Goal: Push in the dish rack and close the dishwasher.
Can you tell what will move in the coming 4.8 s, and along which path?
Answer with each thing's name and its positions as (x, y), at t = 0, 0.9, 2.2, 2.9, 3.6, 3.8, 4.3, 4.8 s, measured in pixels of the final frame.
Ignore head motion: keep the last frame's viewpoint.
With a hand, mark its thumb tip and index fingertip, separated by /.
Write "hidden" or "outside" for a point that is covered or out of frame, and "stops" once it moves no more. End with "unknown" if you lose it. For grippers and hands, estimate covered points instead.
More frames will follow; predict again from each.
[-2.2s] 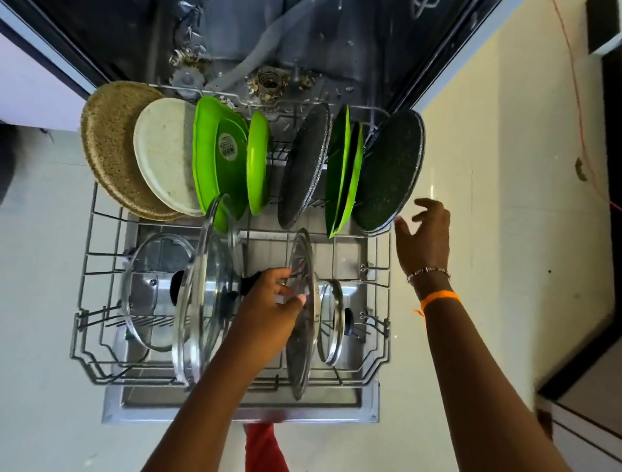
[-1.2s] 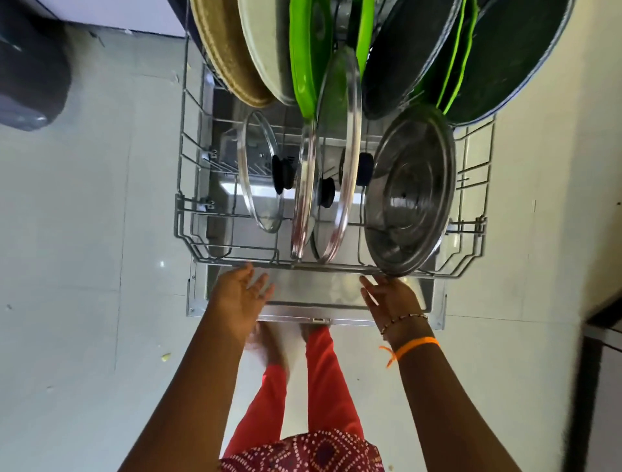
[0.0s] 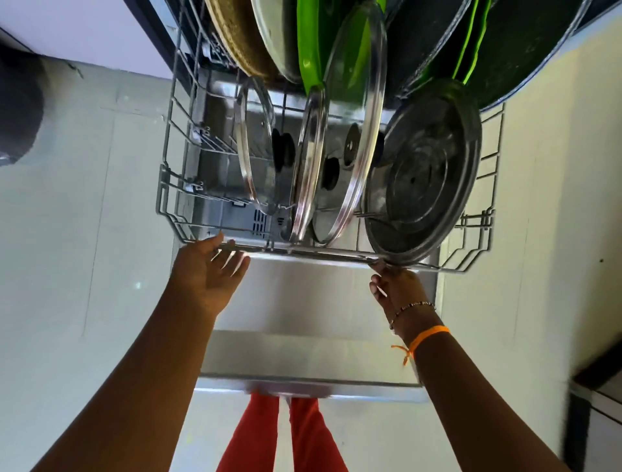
grey wire dish rack: (335, 122) (342, 33) outside outside outside outside hidden hidden
steel dishwasher door: (309, 311) (309, 311) (309, 311) (305, 256) (322, 267) (328, 276) outside hidden
left hand: (226, 234)/(227, 237) (228, 91)/(257, 111) (273, 138)/(293, 149) (265, 400)/(265, 379) (223, 429)/(211, 388) outside/(128, 422) unknown
right hand: (374, 269)/(364, 261) (377, 154)/(375, 146) (376, 156)/(366, 146) (351, 420)/(346, 417) (371, 441)/(375, 439) outside unknown

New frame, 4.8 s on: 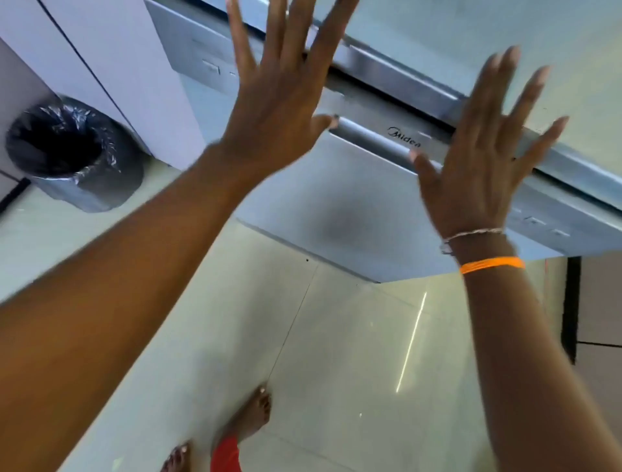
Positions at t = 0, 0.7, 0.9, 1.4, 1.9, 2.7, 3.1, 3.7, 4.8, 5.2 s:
steel dishwasher door: (360, 195) (368, 164) (365, 163) (348, 173) (333, 161) stops
left hand: (343, 115)/(332, 9) (317, 64)/outside (320, 64)/outside (325, 62)/outside outside outside outside outside (139, 1)/outside (147, 50)/outside
right hand: (409, 144)/(489, 67) (440, 114)/(457, 67) (449, 110)/(451, 70) unknown

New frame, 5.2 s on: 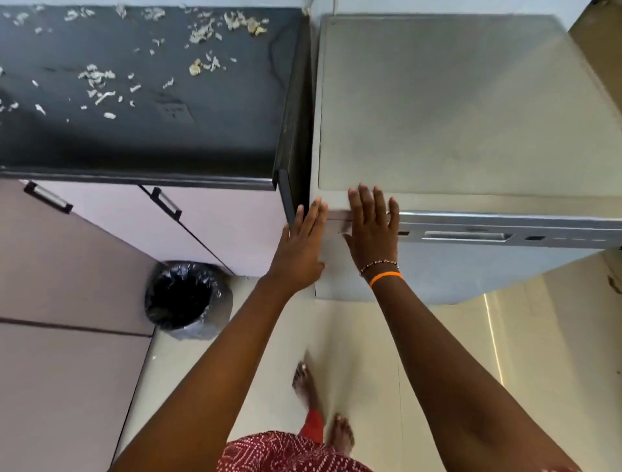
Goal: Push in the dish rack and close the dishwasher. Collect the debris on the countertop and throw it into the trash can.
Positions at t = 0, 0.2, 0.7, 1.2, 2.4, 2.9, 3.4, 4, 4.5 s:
pile of garlic peels: (146, 58) (146, 58) (146, 58) (146, 58) (146, 58) (146, 58) (146, 58) (210, 55) (232, 56)
left hand: (324, 258)/(320, 201) (331, 259)/(322, 203) (336, 259)/(323, 203) (334, 298)/(331, 255) (316, 278)/(304, 236) (193, 185)/(164, 142) (146, 154)/(119, 136) (157, 85)/(121, 52) (182, 65)/(163, 32)
right hand: (352, 238)/(357, 196) (349, 234)/(357, 193) (347, 240)/(357, 198) (349, 279)/(355, 246) (331, 267)/(339, 230) (210, 173)/(217, 129) (173, 142)/(201, 107) (169, 52)/(196, 32) (233, 24)/(257, 5)

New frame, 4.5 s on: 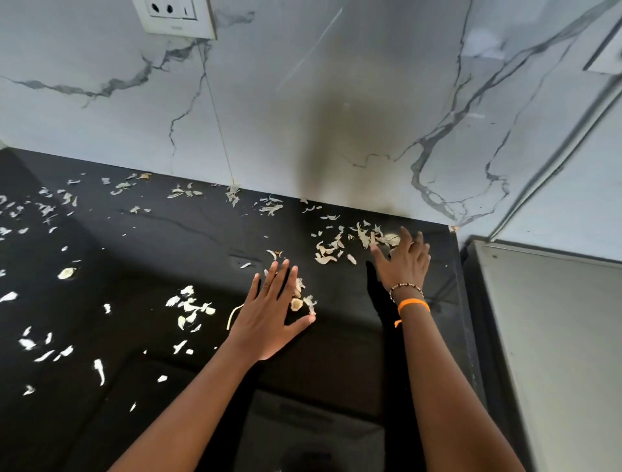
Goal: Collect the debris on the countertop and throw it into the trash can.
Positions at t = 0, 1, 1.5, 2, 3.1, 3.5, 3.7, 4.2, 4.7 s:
pile of garlic peels: (345, 253) (292, 278) (198, 309) (213, 305) (215, 301) (215, 301) (214, 298) (220, 282) (160, 271)
left hand: (311, 314)/(292, 264) (281, 293)/(251, 252) (149, 340)/(131, 303) (42, 401)/(12, 362) outside outside (80, 421)/(50, 354) (153, 366)/(110, 291) (184, 313)/(137, 254)
right hand: (373, 247)/(404, 228) (306, 248)/(292, 244) (198, 314)/(193, 285) (155, 367)/(141, 329) (59, 337)/(64, 297) (65, 320)/(75, 288) (167, 317)/(186, 285) (223, 268)/(250, 263) (273, 232)/(294, 225)

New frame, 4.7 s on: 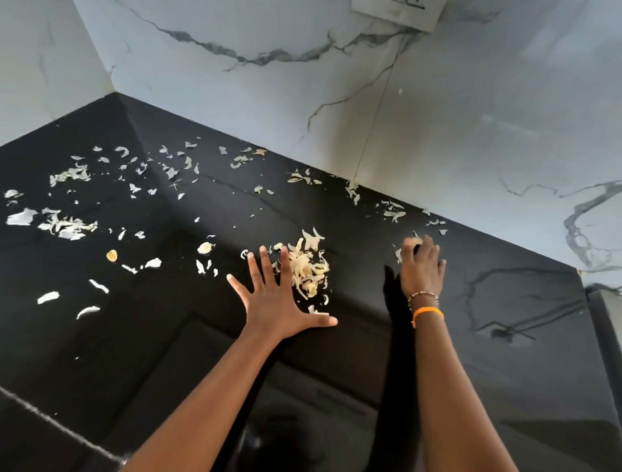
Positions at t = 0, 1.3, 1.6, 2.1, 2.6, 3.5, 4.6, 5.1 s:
pile of garlic peels: (306, 268) (312, 253) (312, 258) (314, 256) (321, 281) (245, 256) stops
left hand: (338, 319)/(280, 245) (349, 284)/(298, 222) (342, 292)/(300, 222) (339, 293)/(294, 219) (296, 264)/(256, 224) (14, 347)/outside outside outside
right hand: (408, 245)/(422, 239) (354, 223)/(361, 201) (340, 193)/(336, 180) (339, 204)/(340, 188) (324, 245)/(323, 227) (121, 405)/(104, 350) (4, 311)/(8, 268) (74, 232)/(73, 194)

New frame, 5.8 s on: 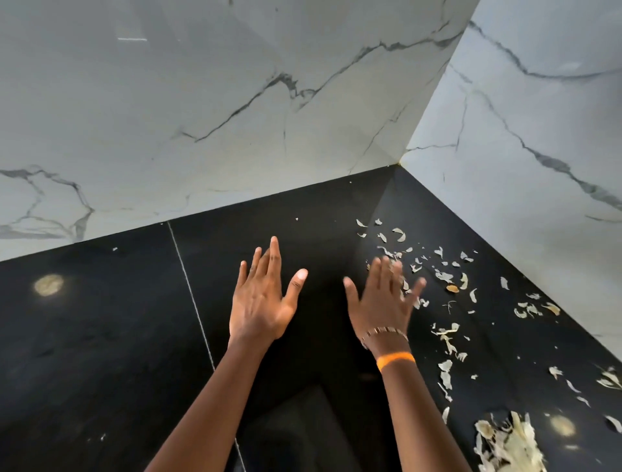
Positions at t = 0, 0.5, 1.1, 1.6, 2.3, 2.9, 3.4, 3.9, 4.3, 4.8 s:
pile of garlic peels: (508, 446) (508, 446) (508, 446) (508, 446) (503, 457) (474, 356) (476, 341) (476, 341) (478, 344) (484, 343)
left hand: (300, 272)/(272, 236) (294, 267)/(271, 235) (307, 276)/(280, 238) (309, 277)/(282, 242) (427, 387)/(386, 321) (484, 414)/(435, 336) (488, 417)/(435, 338) (488, 427)/(431, 340) (494, 402)/(418, 315) (498, 389)/(424, 302)
right hand: (350, 279)/(382, 257) (281, 229)/(286, 206) (357, 299)/(399, 274) (379, 285)/(422, 275) (487, 470)/(547, 421) (463, 375)/(522, 369) (572, 454)/outside (602, 391)/outside (490, 360)/(501, 324) (560, 355)/(576, 335)

